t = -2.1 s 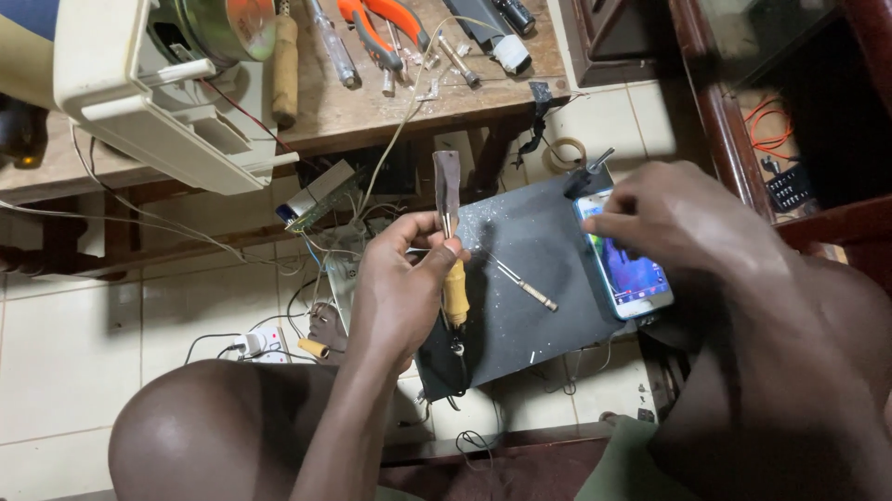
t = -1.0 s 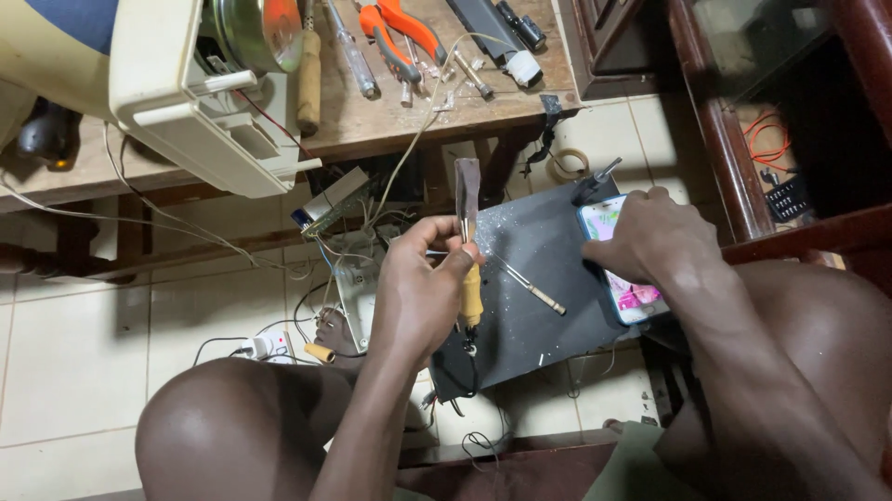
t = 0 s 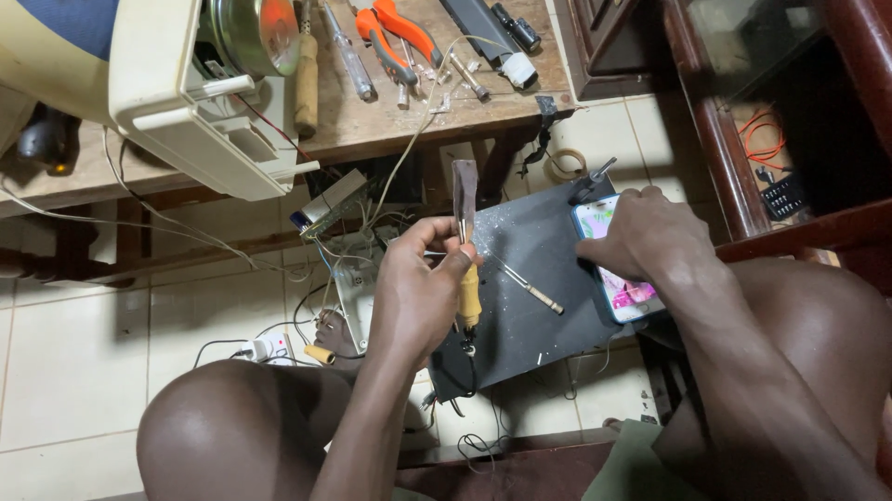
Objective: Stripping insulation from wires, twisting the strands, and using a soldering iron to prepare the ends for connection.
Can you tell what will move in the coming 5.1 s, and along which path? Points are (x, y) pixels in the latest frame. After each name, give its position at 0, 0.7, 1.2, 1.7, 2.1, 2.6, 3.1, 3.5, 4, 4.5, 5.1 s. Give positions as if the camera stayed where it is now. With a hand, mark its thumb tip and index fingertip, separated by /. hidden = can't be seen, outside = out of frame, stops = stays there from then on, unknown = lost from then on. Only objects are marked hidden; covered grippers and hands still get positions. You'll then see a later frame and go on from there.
soldering iron with yellow wooden handle: (468, 276) (468, 276) (460, 275) (459, 266) (455, 264) (457, 265) (458, 263) (460, 264) (458, 263) (449, 276) (427, 280)
left hand: (466, 249)/(469, 230) (465, 250)/(468, 229) (446, 241)/(443, 218) (447, 236)/(448, 218) (447, 231)/(455, 220) (446, 231)/(455, 218) (447, 229)/(456, 216) (454, 231)/(462, 219) (453, 233)/(459, 218) (441, 242)/(453, 236) (419, 244)/(432, 238)
right hand: (579, 238)/(634, 214) (583, 238)/(634, 212) (517, 256)/(520, 263) (510, 241)/(506, 255) (555, 250)/(561, 259) (573, 229)/(621, 189) (572, 235)/(619, 203) (615, 230)/(615, 179) (581, 261)/(587, 268) (487, 252)/(500, 252) (496, 253)/(497, 250)

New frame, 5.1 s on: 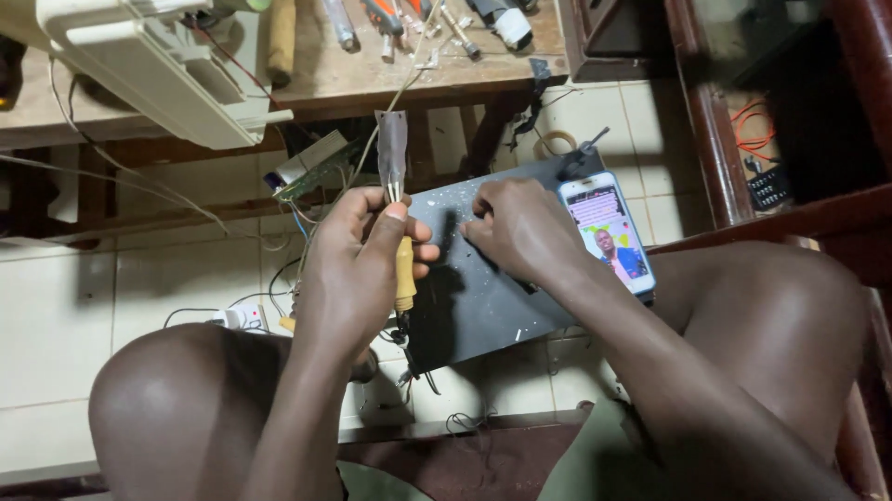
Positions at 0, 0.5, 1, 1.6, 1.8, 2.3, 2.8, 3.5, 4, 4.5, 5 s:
soldering iron with yellow wooden handle: (403, 246) (397, 246) (394, 218) (410, 205) (421, 217) (447, 226) stops
left hand: (395, 206)/(410, 202) (387, 210)/(404, 206) (376, 176)/(387, 174) (398, 173)/(412, 152) (418, 182)/(426, 163) (462, 202)/(475, 187) (458, 201)/(474, 190) (455, 202)/(466, 189) (447, 202)/(448, 178) stops
right hand: (477, 224)/(479, 222) (478, 228)/(478, 227) (413, 288)/(421, 298) (434, 254)/(438, 260) (475, 173)/(476, 174) (477, 167)/(470, 158) (481, 166)/(483, 174) (478, 166)/(479, 175) (476, 165)/(474, 176) (473, 163)/(474, 173) (479, 157)/(473, 166)

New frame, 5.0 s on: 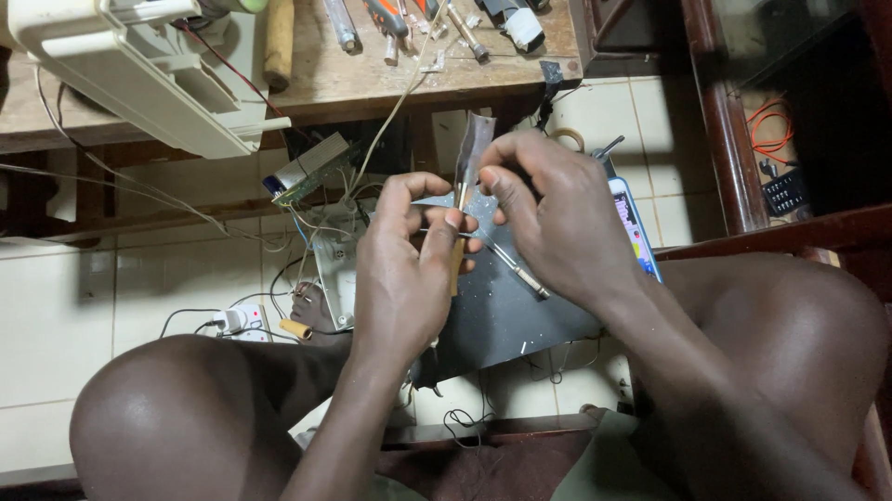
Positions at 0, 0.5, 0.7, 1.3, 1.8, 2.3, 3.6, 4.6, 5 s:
soldering iron with yellow wooden handle: (457, 239) (440, 238) (431, 236) (462, 252) (471, 274) (469, 265) (474, 266) stops
white ceramic heating element with two leads: (525, 277) (523, 272) (531, 246) (539, 179) (535, 191) (534, 185) (533, 190) (536, 182) (538, 175)
left hand: (449, 210)/(450, 192) (430, 207)/(431, 194) (418, 205)/(423, 194) (465, 227)/(479, 213) (494, 246)/(501, 228) (485, 237)/(488, 232) (491, 237)/(496, 234) (499, 236)/(500, 228) (501, 237)/(501, 228)
right hand: (488, 169)/(481, 178) (537, 281)/(548, 284) (544, 255)/(550, 265) (555, 184)/(548, 165) (552, 182)/(539, 167) (554, 175)/(540, 161) (549, 173)/(548, 152) (550, 155)/(555, 142) (555, 150)/(548, 140)

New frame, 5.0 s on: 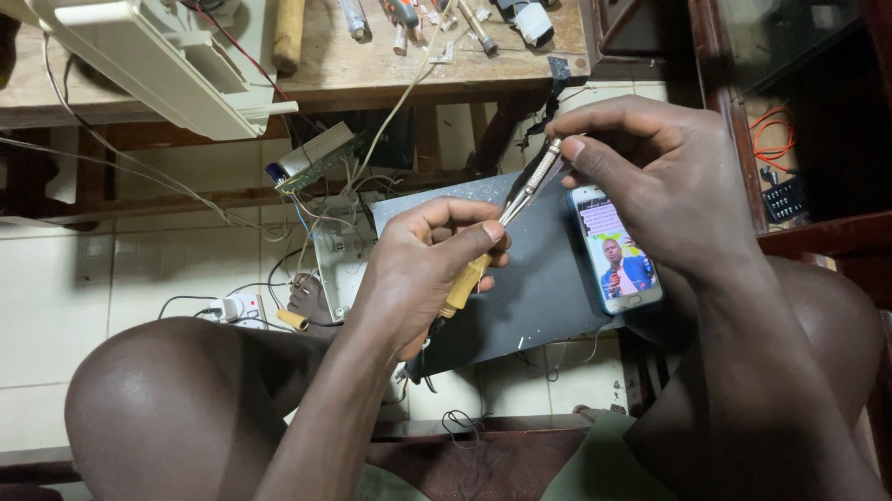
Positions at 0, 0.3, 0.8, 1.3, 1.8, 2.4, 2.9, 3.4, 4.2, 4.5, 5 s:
soldering iron with yellow wooden handle: (478, 262) (480, 262) (482, 261) (481, 261) (483, 260) (482, 259) (485, 260) (485, 259) (444, 223) (432, 207) (406, 193)
white ceramic heating element with two leads: (544, 167) (544, 168) (543, 170) (541, 170) (541, 168) (541, 168) (542, 171) (541, 165) (458, 112) (426, 93) (370, 77)
left hand: (503, 229)/(504, 221) (505, 231)/(505, 217) (502, 229)/(505, 220) (501, 227)/(504, 217) (503, 225)/(506, 218) (493, 222)/(506, 213) (499, 222)/(510, 216) (498, 218)/(508, 213) (444, 188)/(448, 172) (421, 175)/(423, 156) (387, 162)/(388, 139)
right hand: (561, 143)/(554, 133) (563, 143)/(558, 130) (556, 140)/(559, 129) (555, 139)/(562, 127) (554, 137)/(563, 124) (556, 131)/(571, 121) (560, 129)/(572, 119) (564, 128)/(569, 113) (528, 149)/(533, 162) (456, 291)/(453, 304) (415, 289)/(443, 329)

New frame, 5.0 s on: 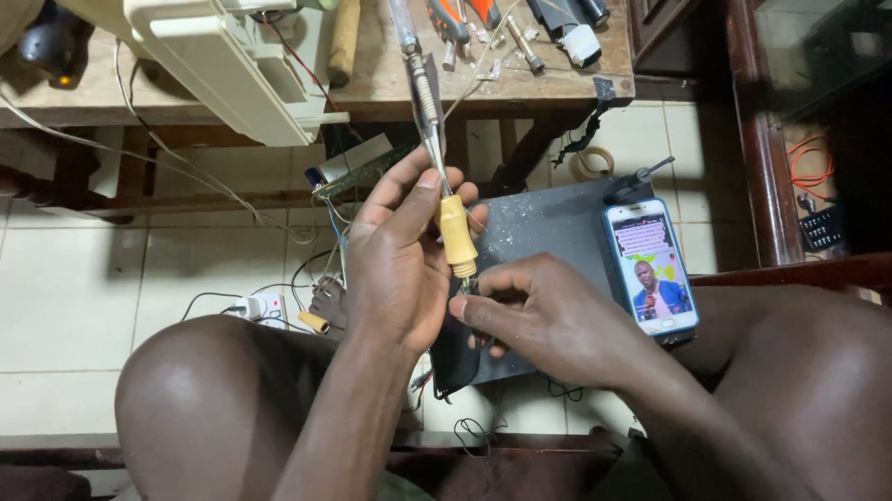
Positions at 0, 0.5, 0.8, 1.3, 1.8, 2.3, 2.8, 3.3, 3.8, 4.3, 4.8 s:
soldering iron with yellow wooden handle: (450, 207) (417, 197) (422, 197) (435, 201) (446, 209) (440, 202) (553, 273) (561, 283) (556, 283) (550, 281) (549, 279)
white ceramic heating element with two leads: (424, 95) (368, 98) (371, 98) (388, 107) (405, 120) (405, 91) (588, 164) (605, 181) (603, 187) (600, 180) (598, 175)
left hand: (436, 177)/(434, 154) (393, 169)/(391, 148) (402, 170)/(414, 137) (417, 176)/(429, 147) (428, 186)/(443, 164) (431, 178)/(444, 142) (558, 237)/(570, 209) (571, 240)/(586, 219) (581, 253)/(577, 223) (570, 243)/(578, 218) (566, 242)/(572, 218)
right hand: (455, 304)/(480, 345) (453, 287)/(437, 317) (462, 282)/(440, 305) (470, 276)/(497, 323) (476, 277)/(499, 325) (470, 319)/(465, 320) (630, 131)/(609, 102) (617, 144)/(611, 130) (618, 152)/(617, 131) (616, 151)/(616, 131) (639, 133)/(622, 127)

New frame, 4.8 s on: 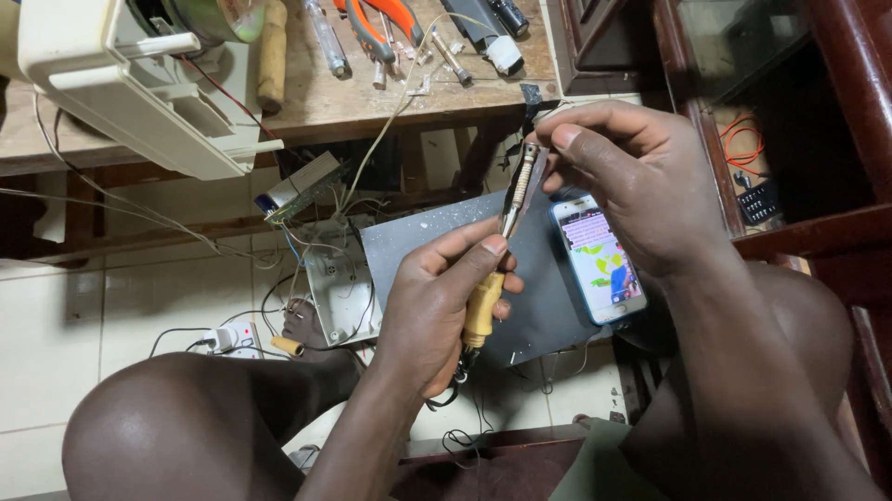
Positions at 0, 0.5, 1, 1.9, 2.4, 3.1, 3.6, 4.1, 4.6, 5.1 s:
white ceramic heating element with two leads: (524, 177) (528, 185) (529, 189) (532, 191) (530, 187) (528, 186) (527, 187) (526, 189) (530, 192) (531, 194)
right hand: (553, 134)/(539, 130) (539, 145)/(542, 144) (542, 146)/(540, 152) (545, 146)/(544, 154) (549, 155)/(541, 152) (543, 157)/(539, 152) (538, 162)/(533, 149) (539, 163)/(534, 153) (546, 159)/(538, 157) (550, 155)/(540, 157)

